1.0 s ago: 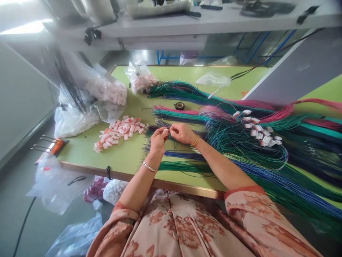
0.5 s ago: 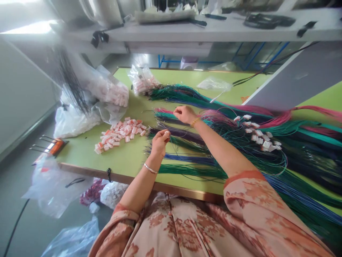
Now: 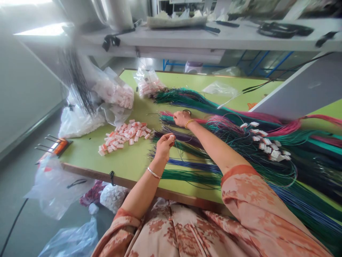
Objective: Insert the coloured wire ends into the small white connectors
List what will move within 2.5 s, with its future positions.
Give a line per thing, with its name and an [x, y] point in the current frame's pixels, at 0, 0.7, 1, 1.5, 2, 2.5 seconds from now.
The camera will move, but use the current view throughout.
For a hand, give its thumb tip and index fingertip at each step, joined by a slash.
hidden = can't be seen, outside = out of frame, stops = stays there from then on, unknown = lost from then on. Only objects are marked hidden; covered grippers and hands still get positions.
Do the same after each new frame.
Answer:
thin pink wire: hidden hidden hidden [194, 120] [203, 133] [205, 136]
right hand: [176, 119]/[175, 120] [177, 113]/[176, 114] [173, 119]/[172, 119] [165, 118]/[165, 119] [178, 136]/[179, 137] [178, 138]/[179, 140]

